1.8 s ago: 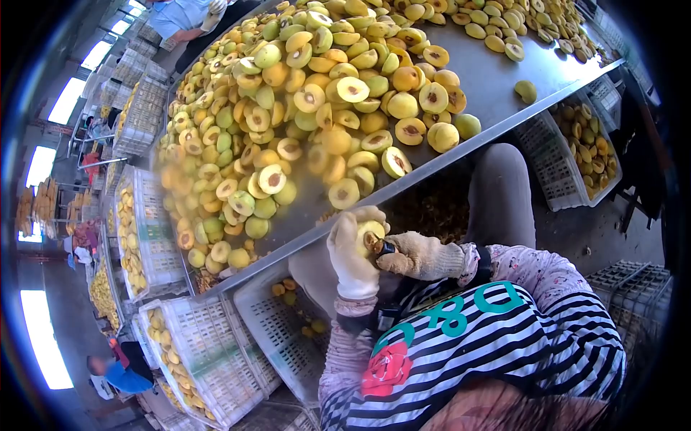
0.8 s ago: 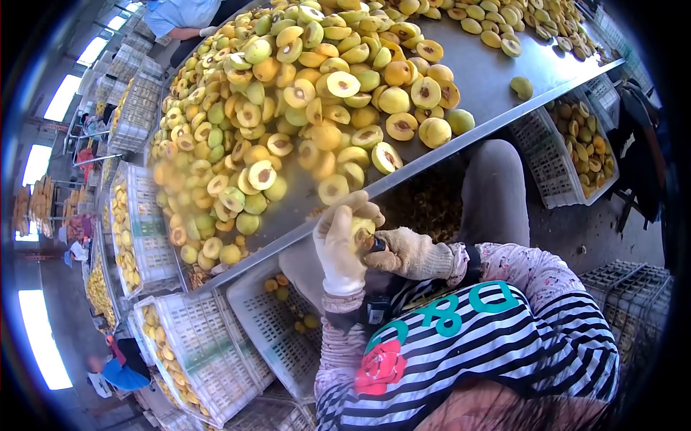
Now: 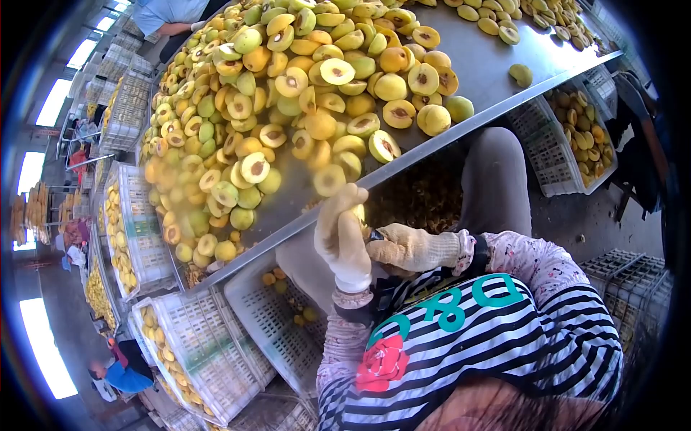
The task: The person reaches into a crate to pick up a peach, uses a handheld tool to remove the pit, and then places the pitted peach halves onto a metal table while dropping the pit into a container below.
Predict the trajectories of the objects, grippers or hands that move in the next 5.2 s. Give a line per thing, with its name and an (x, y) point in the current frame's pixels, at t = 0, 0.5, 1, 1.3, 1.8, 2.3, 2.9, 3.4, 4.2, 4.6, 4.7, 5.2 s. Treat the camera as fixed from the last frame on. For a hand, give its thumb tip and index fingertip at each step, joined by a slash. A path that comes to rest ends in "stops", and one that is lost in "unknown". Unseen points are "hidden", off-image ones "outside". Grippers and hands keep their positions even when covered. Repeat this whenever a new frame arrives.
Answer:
black-handled pitting tool: (376, 236) (363, 247) (374, 241) (376, 226) (379, 228) (375, 227) (370, 242) (396, 174) (395, 256) (372, 233) (367, 237) (363, 236)
yellow peach half: (358, 219) (347, 226) (362, 216) (352, 217) hidden hidden hidden hidden hidden hidden hidden hidden
yellow peach half: (329, 179) (329, 179) (329, 179) (329, 179) (329, 179) (343, 211) (348, 234) (352, 234) (359, 210) (344, 224) stops
left hand: (340, 211)/(346, 185) (324, 215)/(336, 184) (336, 189)/(355, 167) (327, 206)/(339, 184) (304, 221)/(293, 211) (321, 202)/(326, 194) (322, 207)/(354, 212) (357, 245)/(337, 212) (361, 212)/(344, 187) (312, 221)/(327, 199) (311, 223)/(326, 202) (297, 214)/(311, 190)
right hand: (366, 253)/(371, 266) (359, 252)/(384, 273) (383, 235)/(406, 264) (369, 250)/(360, 222) (382, 248)/(397, 251) (371, 243)/(374, 252) (360, 262)/(364, 250) (378, 202)/(378, 198) (395, 262)/(395, 244) (365, 252)/(369, 244) (359, 255)/(361, 246) (353, 251)/(353, 238)

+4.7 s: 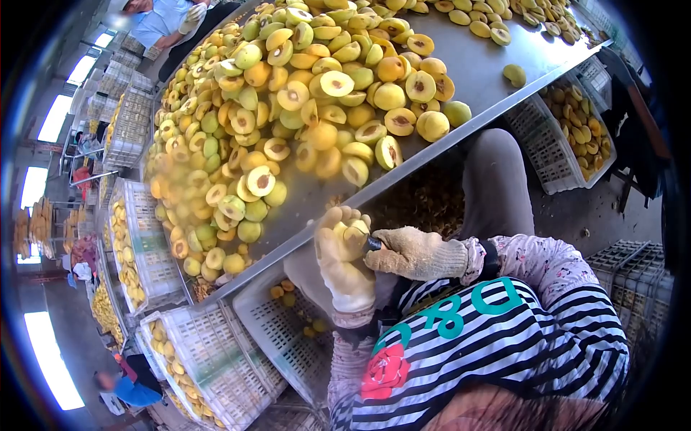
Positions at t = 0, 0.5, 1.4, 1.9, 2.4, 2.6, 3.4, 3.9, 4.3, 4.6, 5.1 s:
black-handled pitting tool: (374, 244) (369, 242) (391, 230) (379, 246) (369, 259) (372, 246) (394, 224) (386, 241) (387, 201) (396, 206) (377, 240)
yellow peach half: (349, 234) (346, 233) (388, 210) (377, 219) (367, 227) (362, 231) (288, 293) hidden hidden hidden hidden
yellow peach half: (260, 181) (260, 181) (260, 181) (260, 181) (260, 181) (260, 181) (260, 181) (261, 182) (346, 222) (380, 225) (353, 235)
left hand: (319, 232)/(332, 211) (305, 223)/(318, 199) (369, 198)/(375, 172) (370, 225)/(381, 204) (366, 239)/(384, 228) (336, 208)/(350, 197) (279, 282)/(275, 270) (261, 190)/(242, 180) (353, 216)/(339, 197) (368, 209)/(373, 201) (321, 223)/(343, 207)
right hand: (367, 261)/(369, 253) (360, 257)/(360, 245) (389, 250)/(389, 257) (373, 259)/(387, 268) (363, 273)/(386, 280) (377, 249)/(402, 268) (388, 250)/(396, 245) (387, 258)/(391, 249) (381, 218)/(377, 200) (391, 221)/(386, 205) (374, 247)/(378, 257)

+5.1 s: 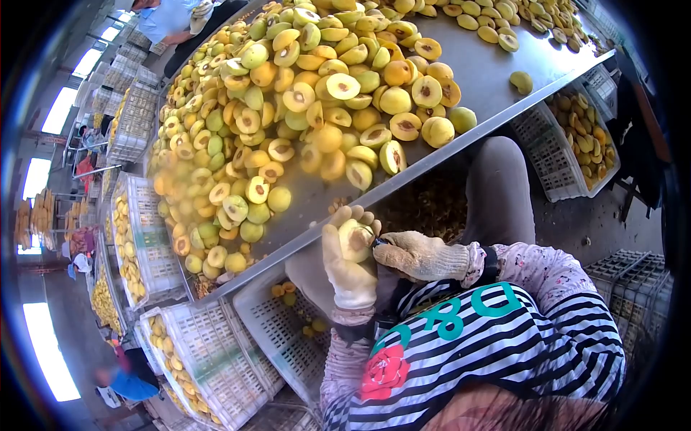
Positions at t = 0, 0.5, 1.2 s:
black-handled pitting tool: (379, 245) (383, 243) (385, 264)
left hand: (323, 227)/(346, 212) (337, 214)/(358, 199) (337, 207)/(354, 201)
right hand: (376, 253)/(380, 261) (378, 258)/(380, 263) (396, 240)/(416, 277)

